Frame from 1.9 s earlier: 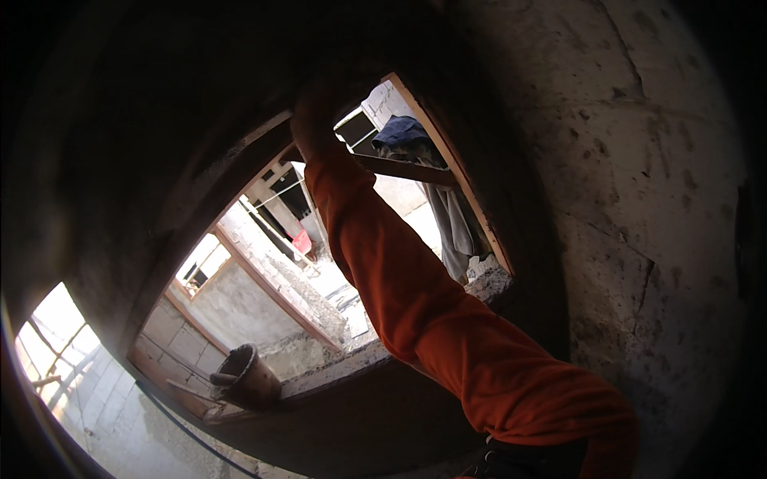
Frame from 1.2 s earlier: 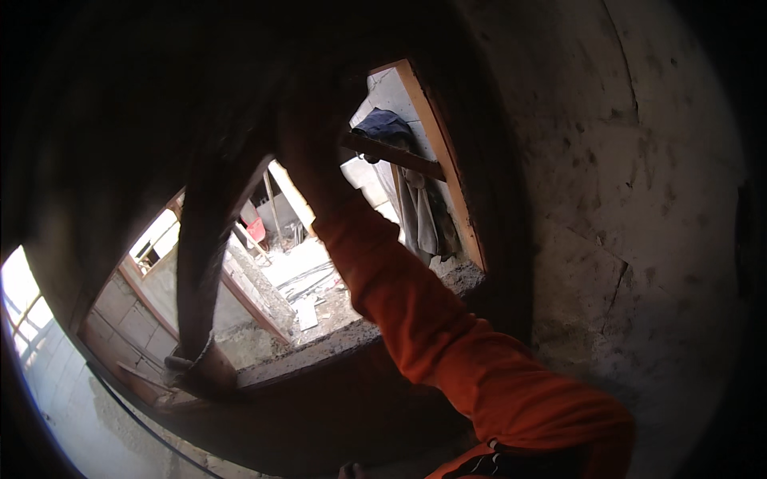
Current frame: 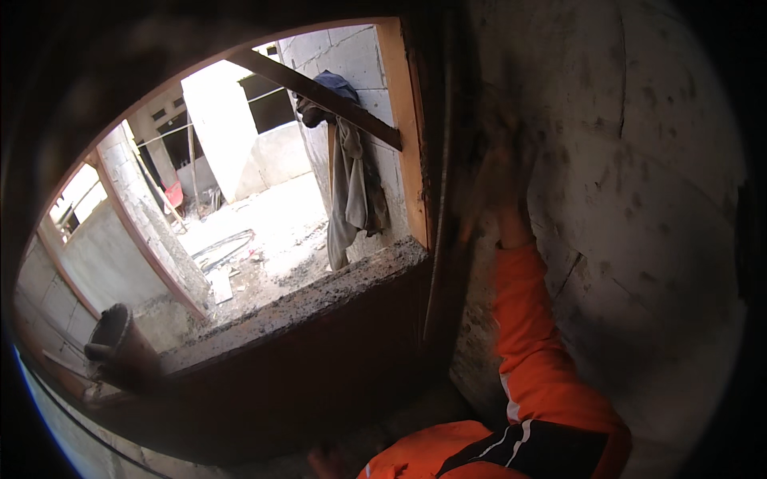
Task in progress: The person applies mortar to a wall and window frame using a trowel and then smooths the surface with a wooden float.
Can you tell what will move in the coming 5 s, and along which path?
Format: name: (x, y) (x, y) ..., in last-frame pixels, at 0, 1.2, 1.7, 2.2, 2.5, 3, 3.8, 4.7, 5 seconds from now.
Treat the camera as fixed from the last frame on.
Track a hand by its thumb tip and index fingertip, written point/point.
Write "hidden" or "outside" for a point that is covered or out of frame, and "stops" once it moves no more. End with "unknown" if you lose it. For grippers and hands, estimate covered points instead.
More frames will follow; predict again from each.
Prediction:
wooden plastering float: (455, 168) (464, 264) (447, 281) (439, 265) (440, 259) (435, 207) (510, 337) (450, 338) (454, 337)
left hand: (329, 441)/(326, 438) (338, 437)/(337, 435) (360, 413)/(356, 412) (344, 405)/(342, 405) (337, 404)/(336, 401) (328, 407)/(328, 402) (346, 414)/(344, 409) (442, 280)/(437, 278) (432, 296)/(429, 295)
right hand: (499, 124)/(487, 104) (486, 246)/(477, 236) (446, 285)/(461, 275) (436, 273)/(455, 262) (438, 267)/(457, 256) (438, 213)/(458, 203) (527, 327)/(519, 318) (449, 350)/(464, 337) (456, 348)/(469, 336)

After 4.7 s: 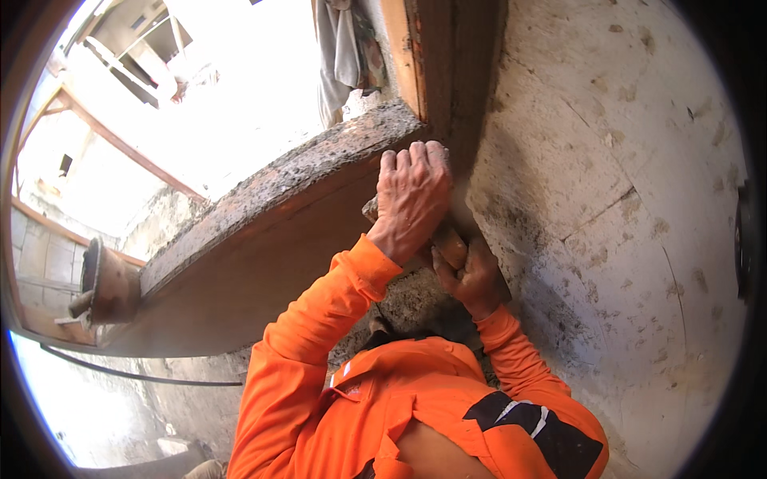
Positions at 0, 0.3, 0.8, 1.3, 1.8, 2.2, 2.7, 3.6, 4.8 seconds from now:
wooden plastering float: (441, 237) (447, 236) (480, 246) (492, 281) (472, 271) (491, 283) (488, 291) (492, 243) (469, 86)
left hand: (436, 162)/(430, 158) (422, 179)/(419, 179) (410, 207)/(411, 223) (446, 198)/(452, 135) (432, 155)/(370, 108) (443, 130)/(402, 106) (422, 130)/(410, 123) (403, 236)/(404, 211) (339, 299)/(338, 291)
right hand: (437, 254)/(458, 239) (447, 251)/(465, 238) (484, 261)/(495, 252) (489, 295)/(505, 281) (475, 285)/(489, 278) (489, 297)/(504, 290) (487, 307)/(502, 296) (495, 258)/(507, 243) (490, 67)/(499, 56)

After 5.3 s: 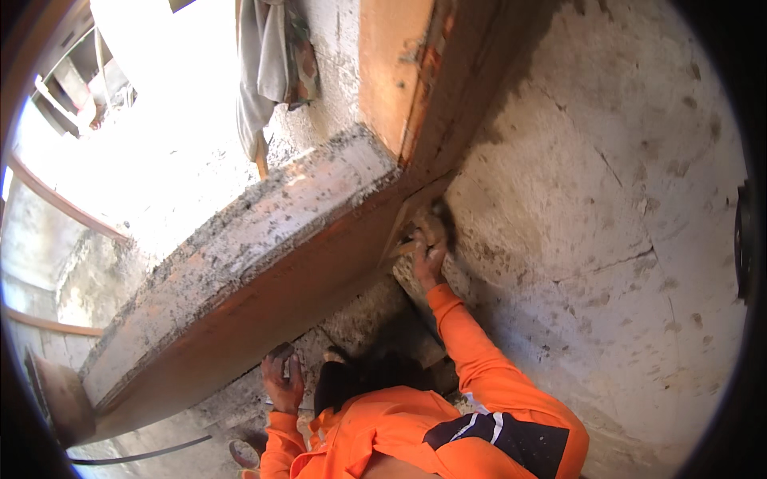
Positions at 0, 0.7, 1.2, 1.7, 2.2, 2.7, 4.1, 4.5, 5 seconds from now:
wooden plastering float: (413, 225) (436, 148) (387, 246) (387, 192) (406, 208) (399, 240) (607, 125) (576, 60) (565, 43)
left hand: (295, 358)/(293, 351) (303, 354)/(301, 347) (282, 366)/(282, 360) (273, 376)/(272, 368) (272, 360)/(270, 352) (276, 359)/(272, 349) (282, 364)/(280, 358) (262, 373)/(260, 367) (262, 369)/(260, 363)
right hand: (421, 228)/(425, 214) (455, 167)/(469, 142) (390, 257)/(399, 240) (400, 228)/(408, 207) (403, 228)/(412, 207) (397, 246)/(398, 229) unknown

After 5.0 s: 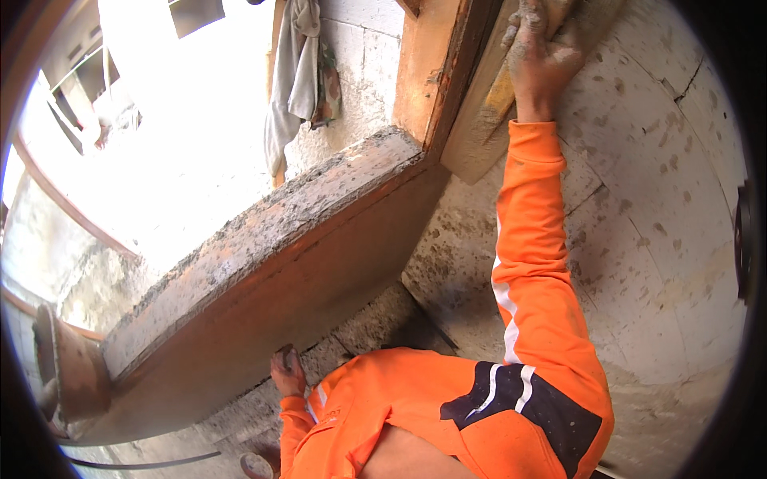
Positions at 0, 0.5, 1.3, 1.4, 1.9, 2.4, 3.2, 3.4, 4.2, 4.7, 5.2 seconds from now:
wooden plastering float: (515, 66) (617, 107) (548, 96) (538, 91) (515, 93) (551, 91) (564, 99) (567, 101) (423, 192) (465, 91) (436, 234)
left hand: (293, 352)/(290, 347) (303, 343)/(300, 338) (325, 380)/(323, 377) (328, 383)/(325, 380) (325, 383)/(320, 381) (321, 367)/(318, 364) (310, 367)/(306, 364) (321, 360)/(316, 357) (302, 402)/(297, 400) (302, 370)/(297, 368) (432, 293)/(420, 267)

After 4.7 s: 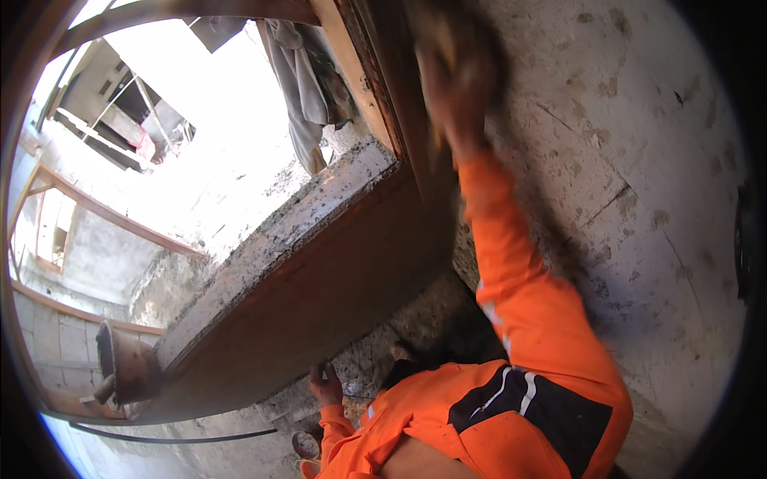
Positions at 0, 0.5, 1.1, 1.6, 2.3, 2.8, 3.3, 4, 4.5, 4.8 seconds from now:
wooden plastering float: (429, 78) (437, 242) (371, 297) (373, 303) (315, 290) (407, 242) (436, 156) (442, 175) (450, 93) outside
left hand: (327, 364)/(324, 361) (436, 304)/(422, 277) (400, 311)/(385, 299) (389, 322)/(379, 313) (360, 328)/(317, 309) (432, 293)/(396, 270) (407, 305)/(388, 289) (347, 341)/(339, 335) (348, 339)/(344, 331) (347, 348)/(342, 341)
right hand: (414, 58)/(428, 51) (428, 257)/(437, 246) (356, 248)/(363, 235) (440, 237)/(437, 239) (467, 153)/(489, 103) (421, 310)/(433, 273) (438, 186)/(458, 159) (441, 179)/(459, 154) (441, 140)/(444, 90) outside

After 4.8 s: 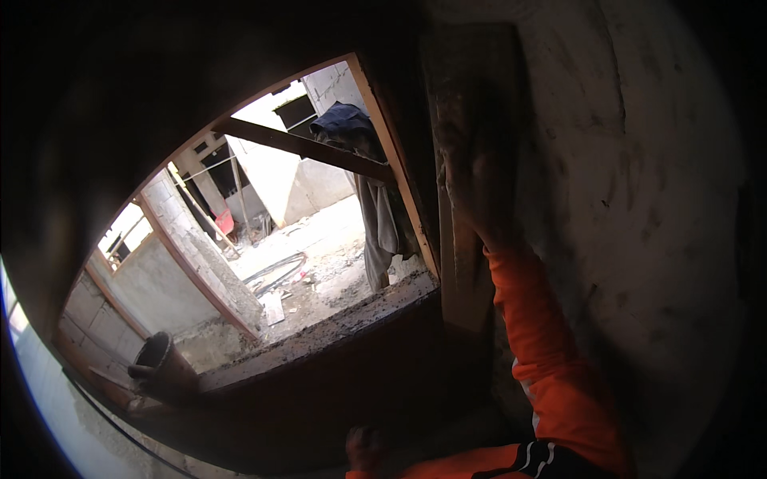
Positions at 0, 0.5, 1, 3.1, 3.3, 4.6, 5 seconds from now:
wooden plastering float: (473, 162) (458, 126) (501, 126) (482, 164) (469, 152) (476, 291) (454, 245)
left hand: (379, 434)/(376, 428) (388, 441)/(383, 435) (387, 435)/(381, 436) (388, 438)/(383, 436) (387, 441)/(383, 439) (385, 449)/(382, 446) (387, 433)/(382, 432)
right hand: (442, 137)/(449, 109) (429, 83)/(433, 83) (517, 67)/(512, 64) (489, 108)/(494, 106) (482, 94)/(484, 99) (476, 284)/(484, 268) (452, 242)/(465, 224)

